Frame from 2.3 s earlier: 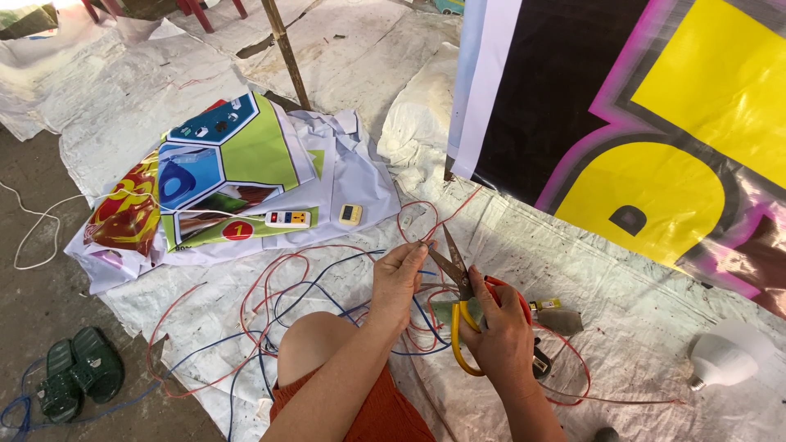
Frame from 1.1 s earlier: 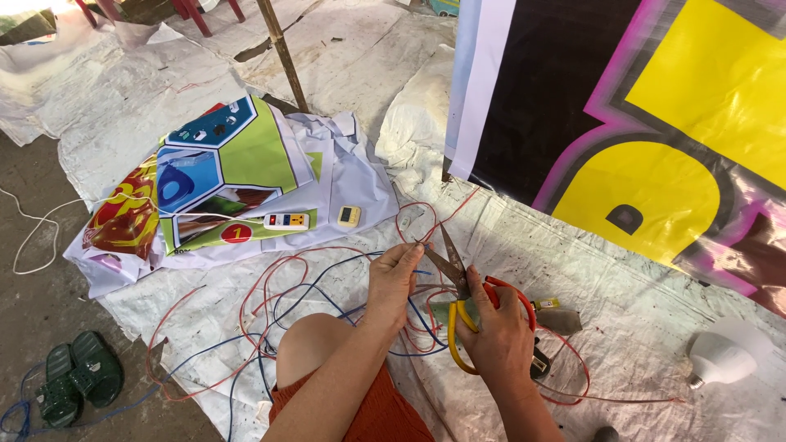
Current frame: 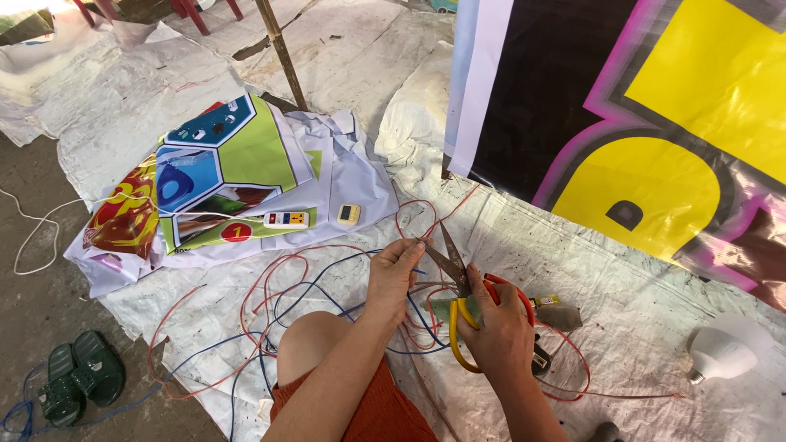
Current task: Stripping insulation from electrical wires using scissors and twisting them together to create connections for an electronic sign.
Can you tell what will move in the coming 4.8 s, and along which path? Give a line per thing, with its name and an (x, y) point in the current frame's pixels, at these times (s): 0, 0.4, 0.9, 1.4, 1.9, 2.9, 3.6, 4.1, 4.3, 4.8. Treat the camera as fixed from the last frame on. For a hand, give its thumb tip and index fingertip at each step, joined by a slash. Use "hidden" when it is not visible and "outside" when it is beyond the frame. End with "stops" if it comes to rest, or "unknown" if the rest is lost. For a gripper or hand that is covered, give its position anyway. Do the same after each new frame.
left hand: (420, 246)/(427, 242) (410, 243)/(418, 240) (414, 255)/(427, 238) (423, 253)/(429, 243) (424, 252)/(429, 245) (426, 251)/(430, 248) (428, 257)/(431, 240) (428, 258)/(428, 247) (428, 257)/(427, 248) (435, 264)/(428, 247)

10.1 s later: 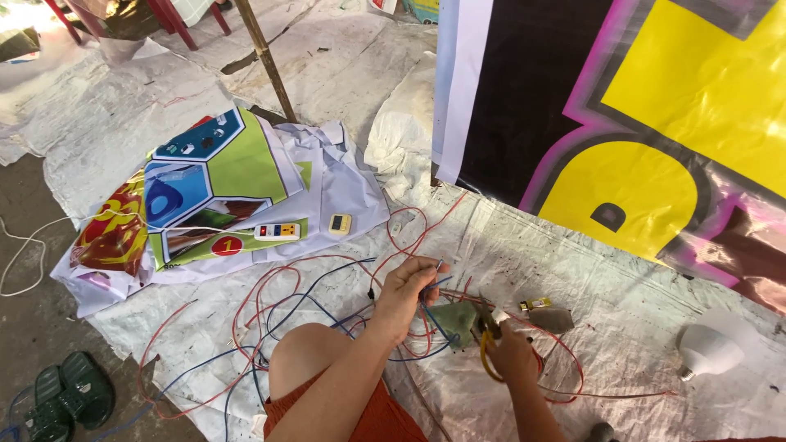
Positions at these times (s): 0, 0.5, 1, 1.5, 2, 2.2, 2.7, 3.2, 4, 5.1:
scissors with yellow and red handles: (490, 329) (481, 339) (481, 339) (481, 339) (481, 339) (481, 339) (481, 339) (481, 339) (485, 350) (460, 284)
blue and red electrical wires: (427, 302) (446, 302) (446, 308) (449, 311) (449, 311) (447, 311) (441, 311) (442, 303) (430, 284) (416, 295)
left hand: (431, 272)/(443, 267) (442, 286)/(454, 282) (447, 298)/(454, 291) (448, 299)/(456, 291) (448, 303)/(456, 295) (452, 304)/(456, 295) (449, 293)/(451, 289) (447, 280)/(454, 279) (431, 271)/(430, 260) (414, 260)/(419, 255)
right hand: (485, 339)/(500, 335) (474, 296)/(473, 287) (461, 289)/(459, 282) (493, 282)/(496, 277) (463, 296)/(461, 285) (462, 296)/(462, 290) (459, 295)/(463, 288) (496, 286)/(504, 274) (485, 381)/(498, 350) (454, 318)/(464, 269)

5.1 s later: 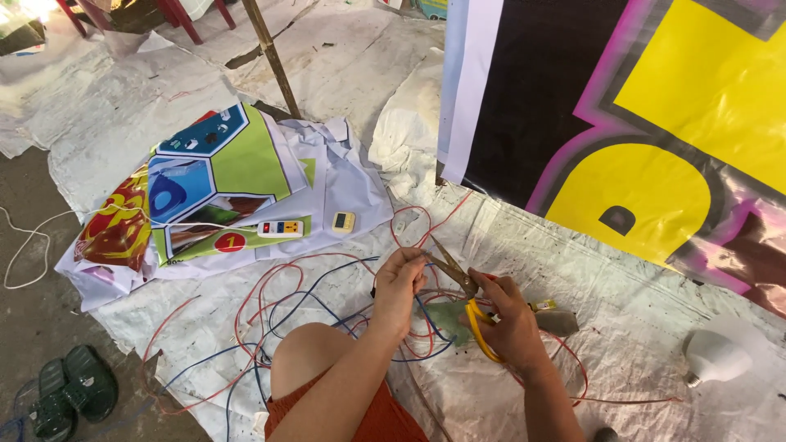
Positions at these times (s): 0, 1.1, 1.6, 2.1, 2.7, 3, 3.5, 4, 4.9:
left hand: (421, 261)/(425, 256) (426, 265)/(426, 268) (426, 267)/(426, 269) (423, 268)/(422, 273) (422, 268)/(421, 272) (422, 267)/(420, 272) (421, 267)/(422, 256) (421, 267)/(420, 261) (436, 265)/(438, 259)
right hand: (460, 321)/(471, 271) (468, 313)/(476, 269) (467, 314)/(475, 271) (465, 317)/(472, 272) (460, 313)/(470, 270) (460, 313)/(469, 271) (459, 315)/(469, 271) (458, 314)/(469, 271) (478, 322)/(481, 276)

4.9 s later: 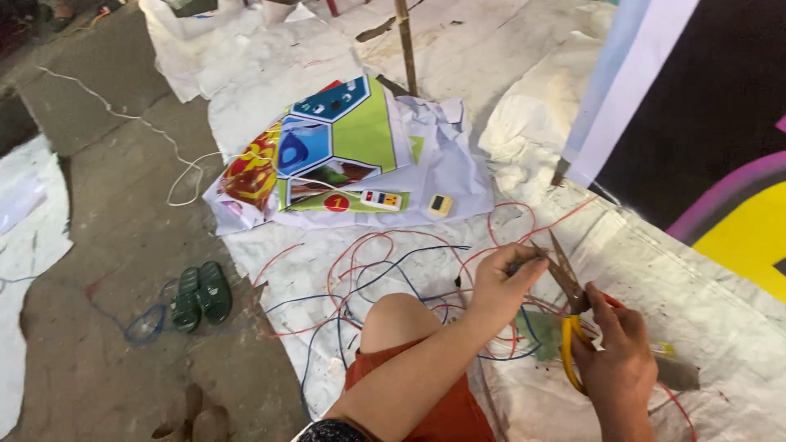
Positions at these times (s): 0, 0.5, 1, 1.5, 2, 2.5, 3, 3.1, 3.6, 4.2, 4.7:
scissors with yellow and red handles: (577, 302) (579, 305) (581, 299) (573, 301) (659, 295) (579, 303) (567, 302) (568, 303) (568, 305) (656, 314) (613, 317)
blue and red electrical wires: (524, 309) (520, 319) (523, 311) (522, 309) (542, 342) (522, 309) (517, 310) (517, 310) (518, 310) (547, 330) (544, 335)
left hand: (543, 265)/(546, 260) (545, 268)/(544, 263) (535, 266)/(544, 254) (533, 277)/(538, 263) (548, 312)/(569, 300) (522, 269)/(529, 252) (518, 268)/(529, 250) (516, 267)/(525, 253) (518, 271)/(527, 259) (556, 297)/(570, 289) (558, 320)/(570, 318)
right hand: (576, 338)/(592, 290) (569, 334)/(592, 292) (569, 329)/(595, 286) (561, 328)/(597, 281) (624, 306)/(680, 288) (572, 334)/(595, 285) (562, 334)/(585, 284) (563, 335)/(585, 284) (561, 333)/(584, 286) (609, 331)/(647, 290) (579, 328)/(611, 290)

